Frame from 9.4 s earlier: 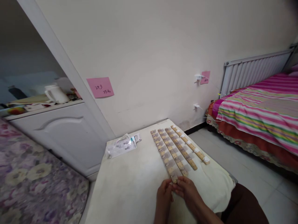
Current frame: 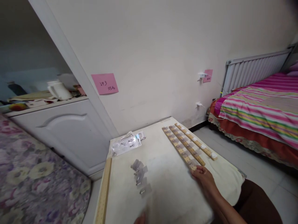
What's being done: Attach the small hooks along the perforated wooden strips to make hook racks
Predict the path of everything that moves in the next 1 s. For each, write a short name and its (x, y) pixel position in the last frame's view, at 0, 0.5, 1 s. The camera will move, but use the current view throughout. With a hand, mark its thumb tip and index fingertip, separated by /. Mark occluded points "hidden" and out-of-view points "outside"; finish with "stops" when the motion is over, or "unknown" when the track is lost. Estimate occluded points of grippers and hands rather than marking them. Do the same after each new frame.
perforated wooden strip: (179, 147) (178, 147) (175, 153)
right hand: (191, 170)/(195, 168) (191, 167)/(192, 168) (185, 177)/(185, 174)

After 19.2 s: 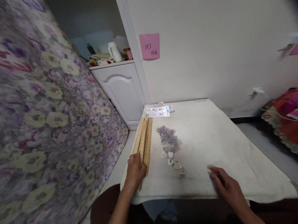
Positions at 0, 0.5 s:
left hand: (144, 163)/(141, 152) (143, 171)/(142, 159)

